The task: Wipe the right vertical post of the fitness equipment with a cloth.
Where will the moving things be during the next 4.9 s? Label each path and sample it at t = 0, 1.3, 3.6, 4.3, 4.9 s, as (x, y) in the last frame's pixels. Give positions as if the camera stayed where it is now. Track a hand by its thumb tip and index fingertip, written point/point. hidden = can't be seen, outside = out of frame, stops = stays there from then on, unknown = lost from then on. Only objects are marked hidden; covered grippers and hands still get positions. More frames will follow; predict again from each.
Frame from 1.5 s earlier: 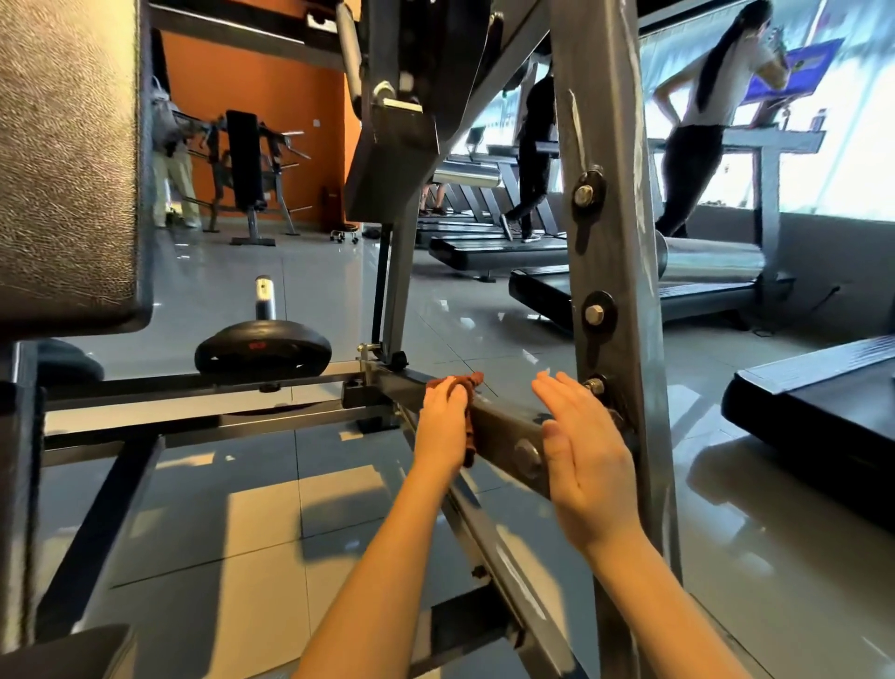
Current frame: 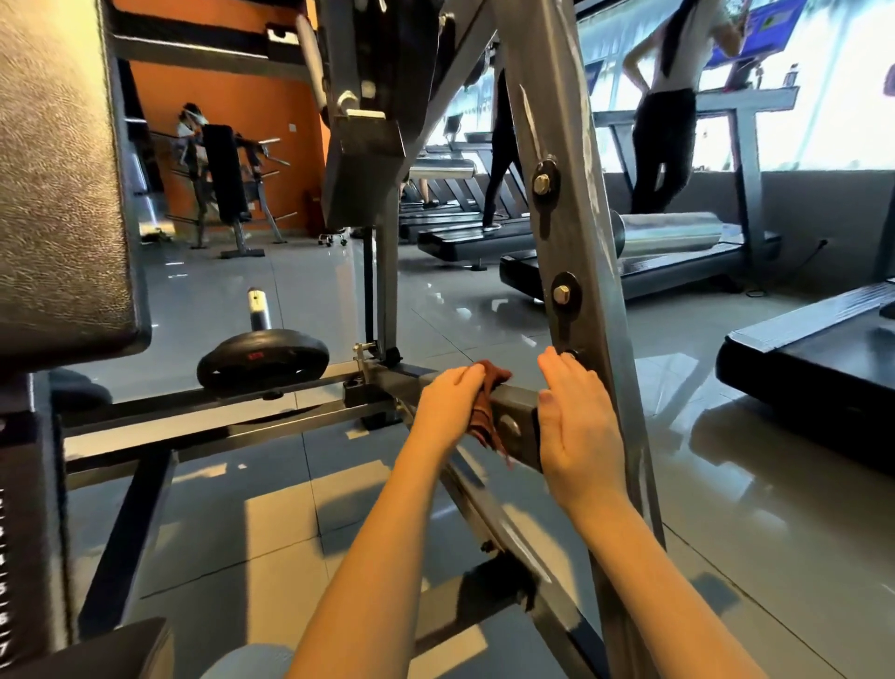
reddish-brown cloth: (487, 403) (463, 396) (502, 415) (527, 428) (573, 423)
left hand: (484, 384)/(503, 372) (460, 400)/(481, 363) (498, 369)/(521, 383) (525, 376)/(548, 388) (548, 363)/(590, 382)
right hand: (548, 381)/(542, 355) (545, 378)/(525, 357) (535, 377)/(524, 339) (593, 416)/(601, 368) (628, 410)/(608, 368)

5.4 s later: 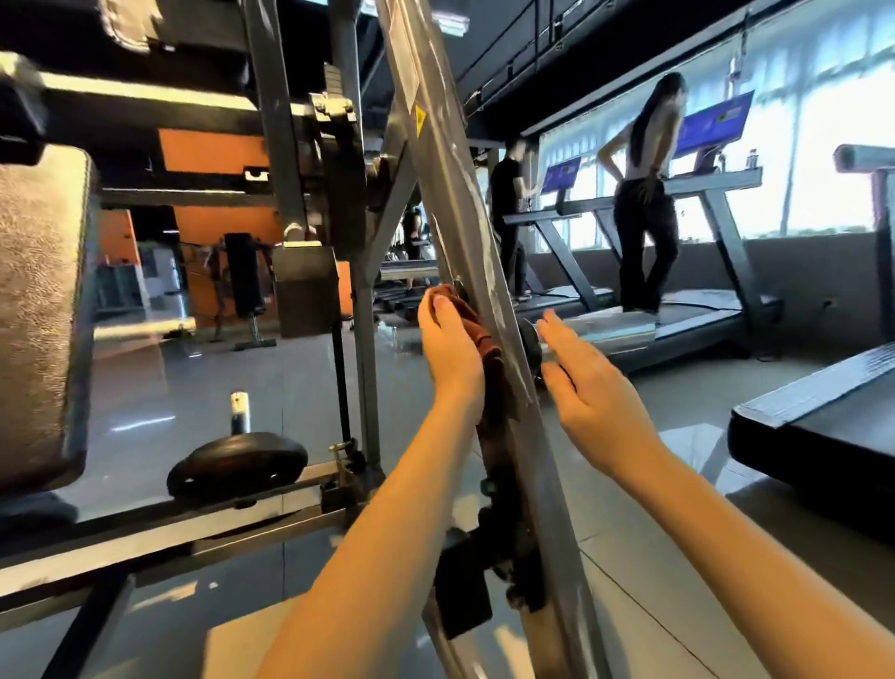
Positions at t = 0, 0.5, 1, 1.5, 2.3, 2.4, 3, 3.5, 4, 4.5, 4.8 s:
reddish-brown cloth: (471, 325) (449, 246) (434, 209) (438, 213) (427, 176) (435, 204) (431, 207) (438, 246) (442, 251) (447, 295) (430, 202)
left hand: (436, 299)/(450, 292) (423, 215)/(438, 208) (429, 198)/(435, 180) (442, 206)/(450, 183) (432, 174)/(438, 144) (446, 216)/(445, 174) (447, 230)/(436, 176) (441, 270)/(436, 217) (446, 257)/(444, 229) (443, 291)/(453, 272) (442, 217)/(446, 182)
right hand: (544, 358)/(538, 311) (513, 282)/(504, 239) (484, 290)/(494, 243) (482, 264)/(484, 218) (453, 217)/(471, 170) (455, 217)/(473, 171) (464, 212)/(471, 173) stops

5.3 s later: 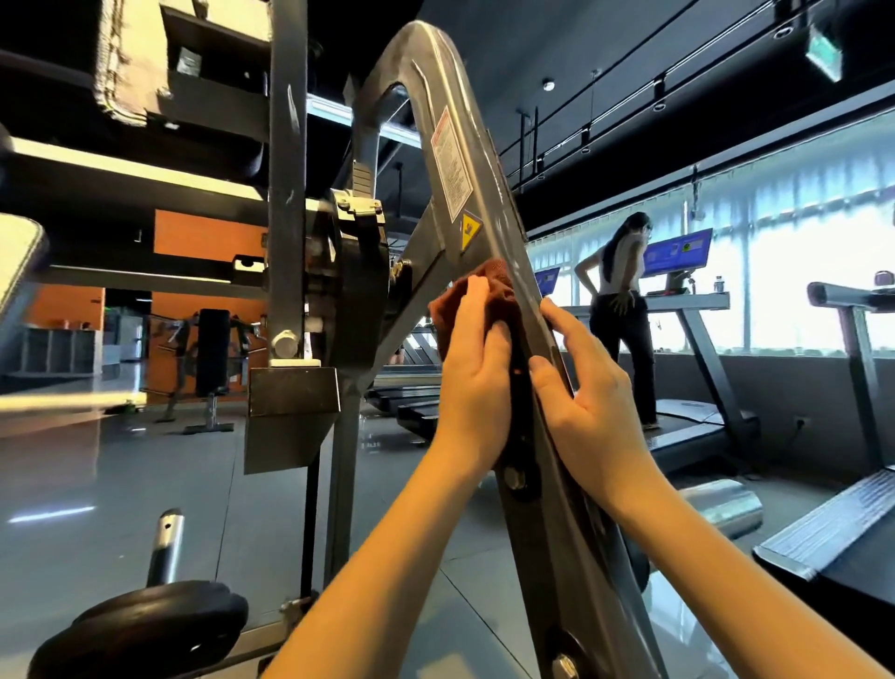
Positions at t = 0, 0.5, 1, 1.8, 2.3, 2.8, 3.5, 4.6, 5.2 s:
reddish-brown cloth: (489, 294) (484, 226) (477, 163) (480, 202) (488, 248) (495, 258) (540, 285) (478, 247) (482, 260)
left hand: (506, 315)/(529, 289) (491, 238)/(515, 224) (478, 175)/(494, 155) (486, 218)/(507, 189) (493, 265)/(507, 231) (497, 271)/(519, 256) (525, 241)/(535, 237) (429, 215)/(484, 213) (445, 222)/(497, 231)
right hand: (533, 356)/(530, 296) (518, 329)/(511, 290) (505, 286)/(503, 234) (508, 287)/(510, 243) (522, 280)/(516, 242) (543, 285)/(518, 269) (554, 280)/(555, 291) (496, 225)/(495, 203) (504, 242)/(501, 228)

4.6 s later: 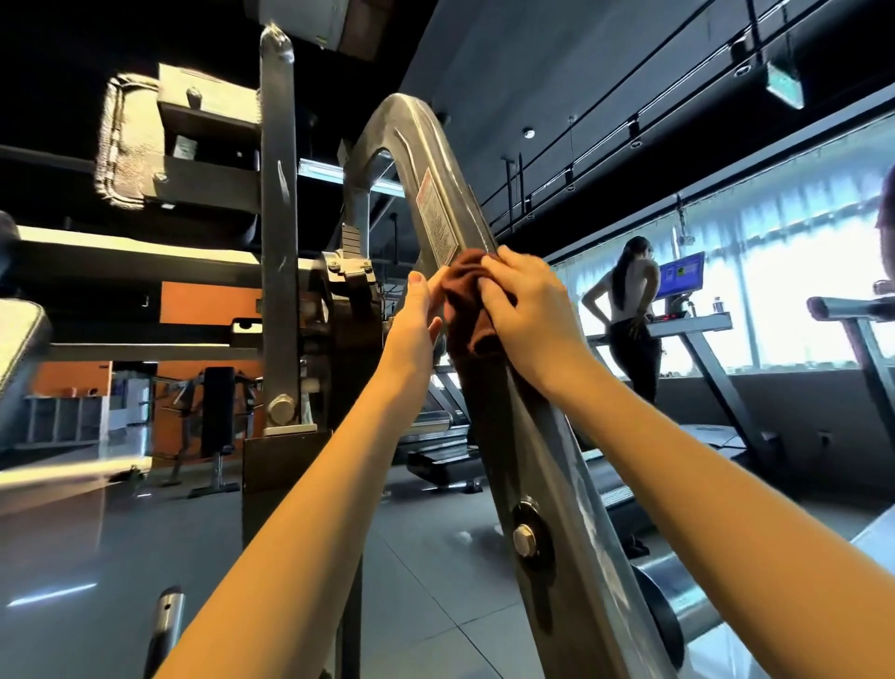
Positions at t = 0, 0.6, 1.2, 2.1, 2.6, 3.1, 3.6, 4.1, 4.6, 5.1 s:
reddish-brown cloth: (468, 301) (473, 314) (499, 384) (501, 397) (496, 376) (504, 393) (529, 470) (552, 520) (541, 475) (537, 471)
left hand: (417, 275)/(471, 269) (433, 281)/(485, 286) (464, 303)/(504, 310) (475, 352)/(522, 364) (478, 361)/(521, 356) (480, 407)/(513, 381) (493, 438)/(531, 407) (504, 450)/(561, 448) (502, 456)/(553, 435) (506, 501)/(518, 449)
right hand: (484, 279)/(481, 257) (493, 295)/(490, 281) (526, 370)/(509, 335) (533, 387)/(513, 343) (509, 364)/(515, 324) (528, 380)/(524, 343) (559, 462)/(550, 413) (580, 519)/(564, 459) (569, 461)/(559, 416) (573, 463)/(550, 420)

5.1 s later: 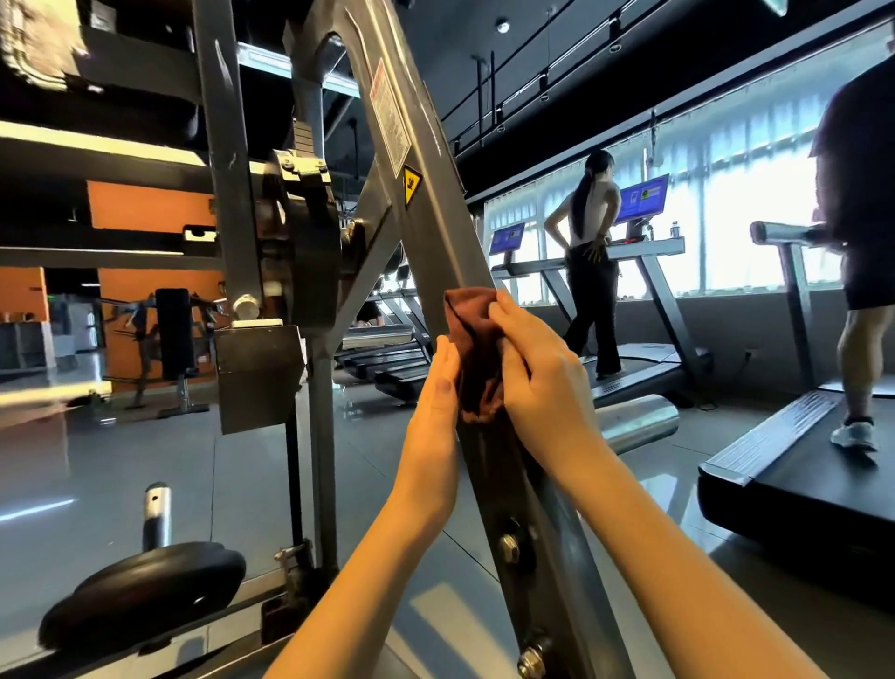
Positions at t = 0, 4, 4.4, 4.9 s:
reddish-brown cloth: (477, 350) outside outside outside
left hand: (450, 371)/(462, 333) (450, 525)/(431, 493) outside/(572, 593) outside
right hand: (506, 341)/(490, 309) outside/(618, 654) outside/(618, 629) outside

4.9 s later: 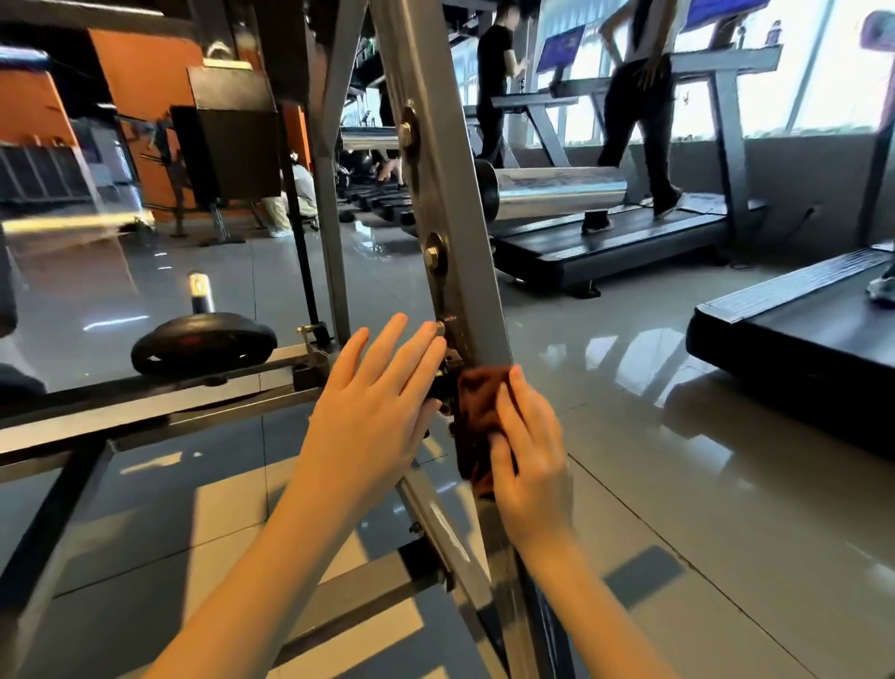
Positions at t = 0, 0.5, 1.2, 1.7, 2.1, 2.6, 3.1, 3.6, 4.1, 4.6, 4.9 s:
reddish-brown cloth: (478, 423) (486, 442) (477, 412) (499, 476) (504, 491) (510, 536) (510, 576) (514, 584) (512, 529) (513, 514) (516, 511)
left hand: (430, 395)/(426, 344) (437, 391)/(422, 327) (455, 410)/(444, 343) (463, 433)/(457, 368) (478, 447)/(475, 387) (485, 447)/(476, 390) (503, 497)/(496, 439) (510, 497)/(508, 442) (508, 495)/(519, 436) stops
right hand: (499, 421)/(502, 376) (507, 448)/(514, 399) (497, 418)/(506, 373) (515, 481)/(527, 429) (517, 499)/(524, 449) (525, 543)/(535, 493) (528, 588)/(536, 542) (537, 589)/(540, 542) (535, 530)/(536, 497) (526, 518)/(528, 502) (528, 512)/(522, 503)

